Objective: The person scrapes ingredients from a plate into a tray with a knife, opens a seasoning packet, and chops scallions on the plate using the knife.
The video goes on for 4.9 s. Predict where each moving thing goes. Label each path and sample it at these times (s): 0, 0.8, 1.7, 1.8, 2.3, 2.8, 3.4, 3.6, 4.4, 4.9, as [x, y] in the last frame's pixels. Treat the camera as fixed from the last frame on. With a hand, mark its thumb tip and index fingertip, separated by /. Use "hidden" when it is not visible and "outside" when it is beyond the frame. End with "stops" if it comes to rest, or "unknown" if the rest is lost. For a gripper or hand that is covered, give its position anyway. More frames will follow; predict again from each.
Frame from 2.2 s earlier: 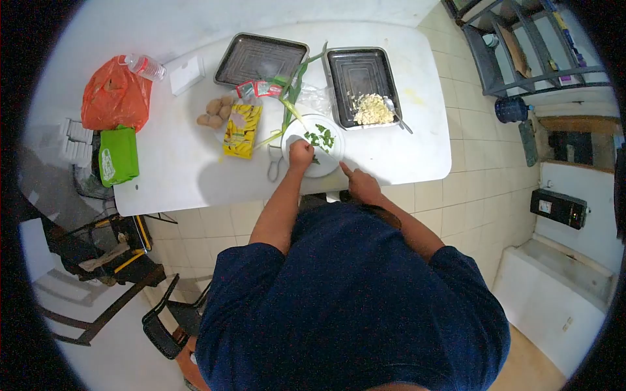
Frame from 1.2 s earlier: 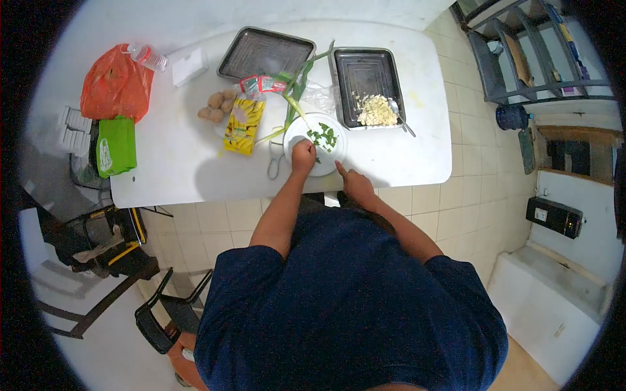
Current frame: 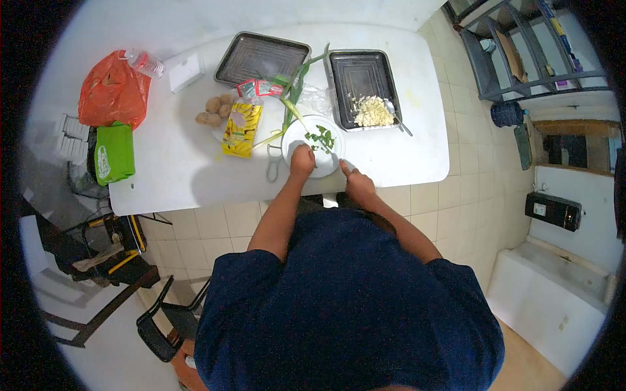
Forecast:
large kitchen knife: [337, 156] [330, 162] [329, 158] [330, 161] [335, 146] [339, 127] [339, 119] [336, 115] [360, 113] [367, 120]
leafy green herb sprig: [313, 151] [313, 150] [300, 154] [298, 154] [316, 155] [317, 155] [323, 140] [328, 137] [349, 119] [353, 125]
left hand: [310, 150]/[308, 152] [310, 150]/[309, 151] [302, 144]/[300, 146] [297, 141]/[298, 141] [312, 139]/[313, 139] [305, 141]/[305, 140] [293, 134]/[303, 132] [301, 131]/[314, 128] [319, 127]/[323, 128] [262, 118]/[258, 119]
right hand: [351, 179]/[341, 160] [349, 185]/[336, 165] [346, 183]/[337, 164] [346, 182]/[337, 164] [327, 163]/[330, 158] [333, 149]/[336, 137] [336, 146]/[342, 132] [341, 141]/[346, 131] [349, 131]/[356, 126] [350, 137]/[359, 136]

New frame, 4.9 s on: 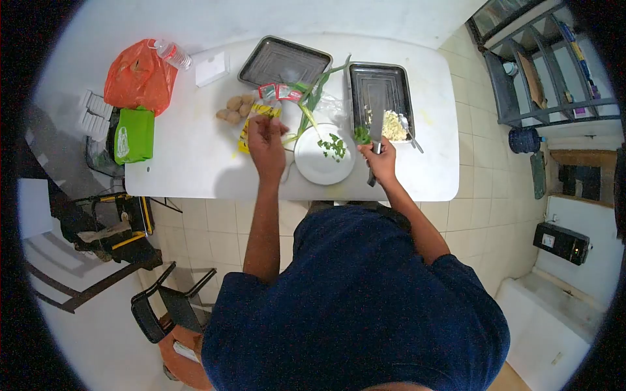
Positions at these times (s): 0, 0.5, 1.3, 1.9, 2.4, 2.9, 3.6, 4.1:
large kitchen knife: [377, 132] [356, 136] [358, 140] [357, 143] [349, 141] [348, 158] [348, 164] [343, 163]
leafy green herb sprig: [363, 136] [340, 149] [335, 154] [336, 159] [334, 164] [323, 159] stops
left hand: [275, 120]/[271, 121] [326, 148]/[325, 147] [337, 161]/[338, 165] [342, 164]/[339, 161] [334, 165]/[334, 163] [324, 159]/[323, 156] stops
right hand: [359, 147]/[368, 147] [341, 158]/[347, 151] [342, 158]/[349, 152] [343, 162]/[348, 155] [341, 160]/[345, 156] [358, 173]/[360, 169] [365, 181]/[357, 165] [360, 182]/[353, 166]

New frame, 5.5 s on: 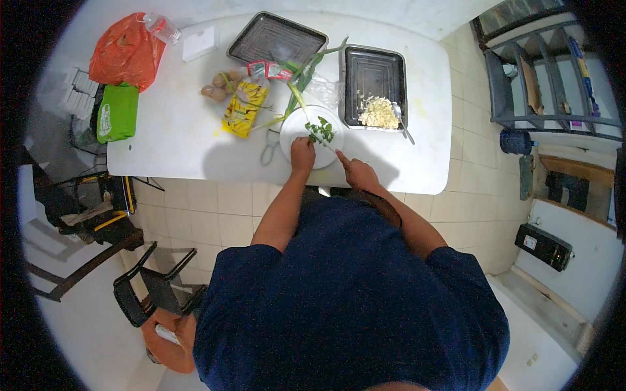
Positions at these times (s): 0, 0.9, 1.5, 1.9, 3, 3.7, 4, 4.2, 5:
leafy green herb sprig: [312, 140] [309, 141] [311, 141] [310, 140] [310, 142] [309, 140] [310, 141] [309, 142] [292, 126]
left hand: [311, 143]/[310, 141] [309, 143]/[309, 143] [308, 143]/[309, 142] [307, 142]/[307, 142] [308, 144]/[307, 143] [308, 143]/[306, 142] [307, 144]/[307, 143] [307, 145]/[307, 143] [291, 128]/[292, 126]

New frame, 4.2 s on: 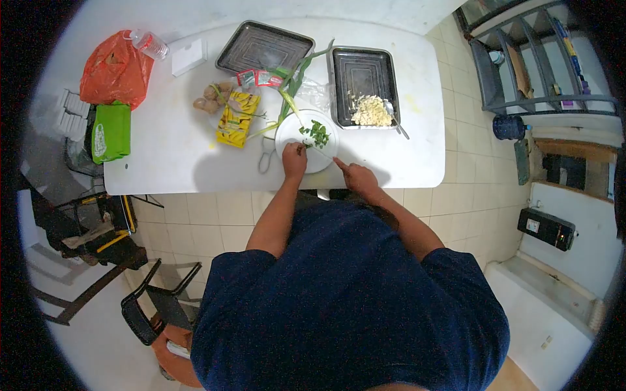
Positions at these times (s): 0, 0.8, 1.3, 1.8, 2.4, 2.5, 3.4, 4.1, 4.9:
large kitchen knife: [326, 154] [336, 149] [337, 160] [343, 158] [342, 146] [344, 139] [327, 115] [323, 113] [323, 111]
leafy green herb sprig: [305, 146] [288, 131] [262, 59] [270, 59] stops
long green scallion: [287, 96] [287, 96] [287, 96] [287, 98] [253, 114] [265, 139] [289, 152] [305, 149] [307, 143]
left hand: [303, 149]/[303, 148] [286, 134]/[286, 132] [257, 55]/[256, 59] [289, 92]/[281, 94] [251, 107]/[259, 106] [258, 142]/[266, 140] [286, 165]/[294, 161] [301, 127]/[316, 126] [311, 147]/[310, 146]
right hand: [347, 173]/[336, 158] [347, 169]/[345, 153] [346, 180]/[346, 164] [350, 179]/[351, 164] [341, 167]/[341, 164] [339, 154]/[339, 150] [305, 126]/[314, 110] [314, 137]/[312, 116] [316, 136]/[322, 123]

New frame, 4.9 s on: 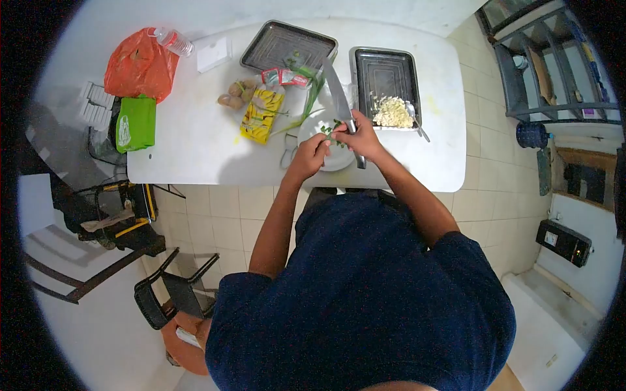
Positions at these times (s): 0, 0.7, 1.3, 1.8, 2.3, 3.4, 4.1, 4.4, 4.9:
large kitchen knife: [343, 110] [350, 156] [344, 151] [342, 152] [343, 154] [344, 149] [350, 154] stops
long green scallion: [327, 142] [298, 171] stops
left hand: [330, 145]/[330, 145] [324, 148]/[324, 143] [323, 161]/[325, 144] [328, 164]/[325, 145] [327, 165]/[325, 144] [324, 149]/[324, 146] stops
right hand: [336, 135]/[342, 122] [363, 169]/[361, 161] [363, 170]/[349, 153] [363, 174]/[348, 155] [358, 180]/[349, 156] [361, 169]/[350, 152] [368, 175]/[355, 159] stops

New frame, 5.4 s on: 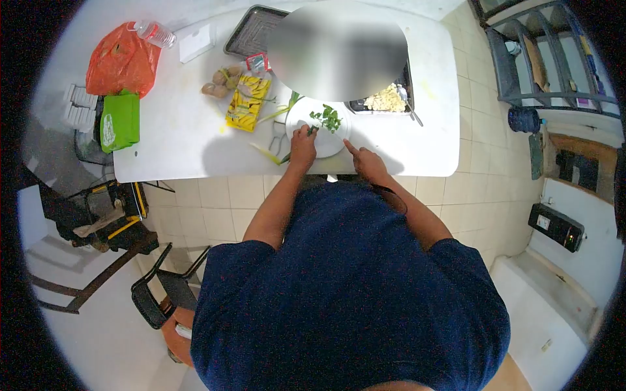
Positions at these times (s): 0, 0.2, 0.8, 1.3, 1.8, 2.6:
left hand: [312, 139]/[315, 129] [314, 145]/[312, 131] [315, 147]/[312, 132] [316, 150]/[311, 132] stops
right hand: [358, 159]/[346, 141] [352, 159]/[341, 143] [349, 157]/[334, 141] [357, 166]/[342, 146] [349, 159]/[334, 141] [345, 151]/[347, 148]

